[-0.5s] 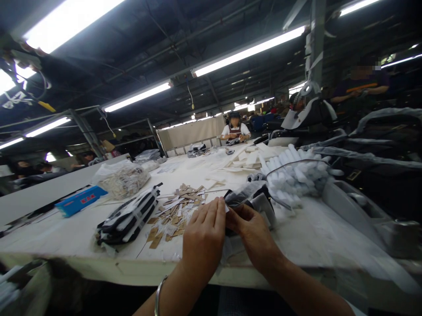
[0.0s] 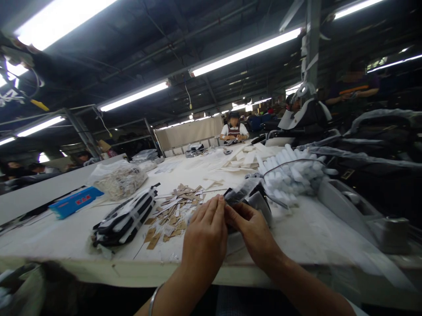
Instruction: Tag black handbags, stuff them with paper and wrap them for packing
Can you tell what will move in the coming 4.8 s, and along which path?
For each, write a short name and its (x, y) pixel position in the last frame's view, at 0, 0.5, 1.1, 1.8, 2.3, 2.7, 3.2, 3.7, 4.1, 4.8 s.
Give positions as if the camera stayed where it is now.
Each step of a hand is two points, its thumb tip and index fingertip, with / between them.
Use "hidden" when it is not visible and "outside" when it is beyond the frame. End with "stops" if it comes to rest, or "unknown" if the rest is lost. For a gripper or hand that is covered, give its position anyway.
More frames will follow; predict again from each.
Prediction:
black handbag wrapped in white paper: (234, 230) (230, 229) (229, 226) (228, 224) (226, 226) (221, 230) (224, 227) (227, 227) (221, 226) (229, 218)
left hand: (220, 217)/(224, 198) (228, 204)/(224, 203) (222, 202)/(216, 198) (218, 199)/(213, 196) (222, 205)/(221, 201) (221, 209)/(220, 204) (223, 203)/(222, 203) (225, 206)/(217, 193) (219, 207)/(214, 188) (180, 217)/(183, 211)
right hand: (226, 209)/(223, 206) (229, 206)/(224, 205) (368, 205)/(375, 213) (393, 244)/(401, 248) (245, 212)/(242, 216) (224, 204)/(228, 215) (223, 202)/(230, 221) (235, 200)/(239, 187) (225, 195)/(222, 194) (235, 220)/(229, 202)

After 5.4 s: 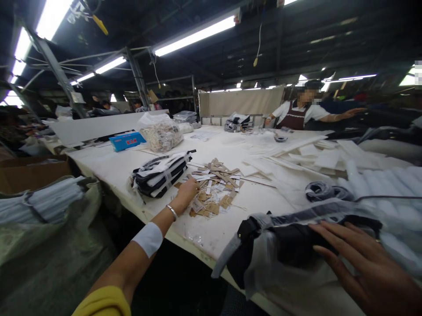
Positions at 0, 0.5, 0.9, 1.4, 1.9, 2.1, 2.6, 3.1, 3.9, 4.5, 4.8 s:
black handbag wrapped in white paper: (303, 255) (294, 264) (294, 264) (294, 264) (294, 264) (294, 264) (294, 264) (294, 264) (292, 272) (292, 268) (297, 274)
paper hang tags on a string: hidden (229, 170) (281, 203) (332, 209) (342, 229) outside outside outside outside (316, 292) (318, 288)
right hand: (321, 253)/(314, 227) (287, 196)/(277, 183) (287, 189)/(277, 186) (357, 187)/(323, 194) (369, 214)/(332, 216) outside/(363, 190) (366, 231)/(349, 189) (420, 278)/(337, 218) (317, 265)/(304, 270) (273, 262)/(255, 234) (281, 262)/(261, 241)

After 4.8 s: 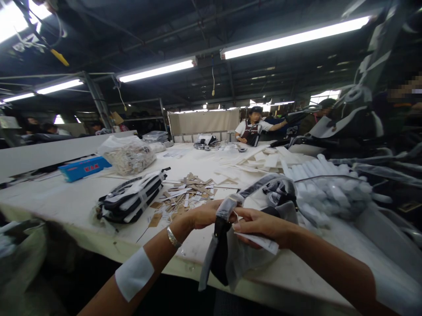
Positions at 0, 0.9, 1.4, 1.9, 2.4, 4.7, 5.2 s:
paper hang tags on a string: (258, 241) (245, 214) (229, 205) (230, 203) (241, 265) hidden hidden
left hand: (237, 224)/(239, 218) (225, 204)/(226, 193) (226, 194)/(230, 198) (232, 198)/(237, 191) (257, 310)/(278, 309) unknown
right hand: (234, 229)/(225, 224) (242, 210)/(237, 211) (233, 204)/(227, 202) (232, 205)/(226, 205) (232, 220)/(227, 209) (350, 219)/(338, 212) outside

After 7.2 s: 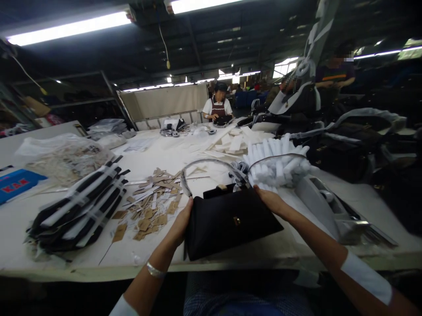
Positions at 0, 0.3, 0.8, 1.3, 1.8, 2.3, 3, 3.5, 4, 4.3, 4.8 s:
black handbag with gold clasp: (231, 221) (226, 226) (224, 225) (220, 232) (221, 229) (219, 230) (222, 228) (222, 228) (223, 227) (221, 231) (217, 223)
white wrapping paper sheet: hidden hidden hidden hidden hidden hidden hidden hidden (207, 142) (219, 190) (222, 235)
left hand: (192, 199)/(199, 203) (198, 210)/(197, 200) (209, 248)/(225, 234) (215, 260)/(228, 245) (214, 260)/(227, 244) (216, 259)/(227, 243) (217, 256)/(226, 242) unknown
right hand: (252, 186)/(250, 199) (248, 209)/(242, 197) (248, 241)/(227, 229) (223, 206)/(219, 202) (214, 192)/(216, 193) (226, 224)/(219, 225) (228, 174)/(224, 173) (213, 167)/(213, 164) (221, 146)/(218, 147) (241, 199)/(229, 201) (247, 248)/(231, 222)

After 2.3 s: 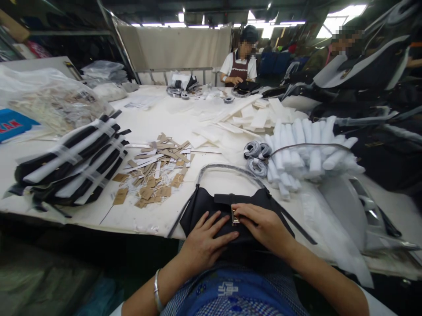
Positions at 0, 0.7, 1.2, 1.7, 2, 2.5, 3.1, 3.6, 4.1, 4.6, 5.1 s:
black handbag with gold clasp: (234, 221) (235, 217) (234, 215) (234, 214) (234, 219) (230, 211) (234, 219) stops
white wrapping paper sheet: hidden hidden hidden (235, 108) (241, 176) (233, 224) (241, 206) (235, 213) stops
right hand: (243, 216)/(234, 215) (249, 156)/(244, 153) (228, 144)/(229, 139) (255, 117)/(248, 118) (271, 193)/(252, 192) (264, 246)/(247, 213) (251, 229)/(232, 214) (248, 242)/(229, 227) (242, 244)/(228, 226) (247, 229)/(236, 217) (246, 230)/(234, 222)

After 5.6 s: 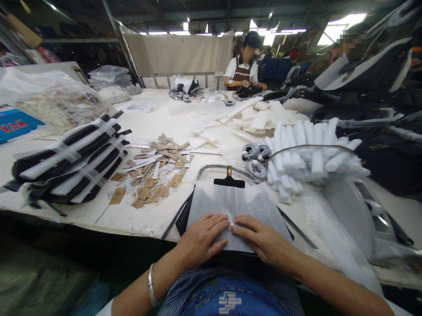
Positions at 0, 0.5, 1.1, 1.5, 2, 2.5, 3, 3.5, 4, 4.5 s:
black handbag with gold clasp: (232, 221) (232, 221) (232, 217) (229, 203) (229, 192) (231, 205) (232, 206) (233, 216) (231, 220) (231, 223)
white wrapping paper sheet: (234, 214) (233, 214) (232, 212) (230, 203) (230, 198) (231, 210) (235, 210) (238, 220) (238, 224) (236, 231)
left hand: (225, 242)/(230, 224) (224, 241)/(231, 225) (220, 246)/(228, 224) (213, 210)/(219, 206) (225, 196)/(220, 191) (220, 198)/(221, 194) (229, 211)/(229, 198) (226, 237)/(232, 212) (227, 237)/(232, 213) (228, 238)/(229, 214)
right hand: (247, 237)/(232, 231) (244, 238)/(230, 224) (247, 241)/(235, 221) (256, 216)/(243, 207) (247, 195)/(244, 195) (242, 198)/(238, 196) (243, 198)/(238, 196) (238, 185)/(237, 183) (238, 199)/(225, 196) (234, 224)/(226, 217)

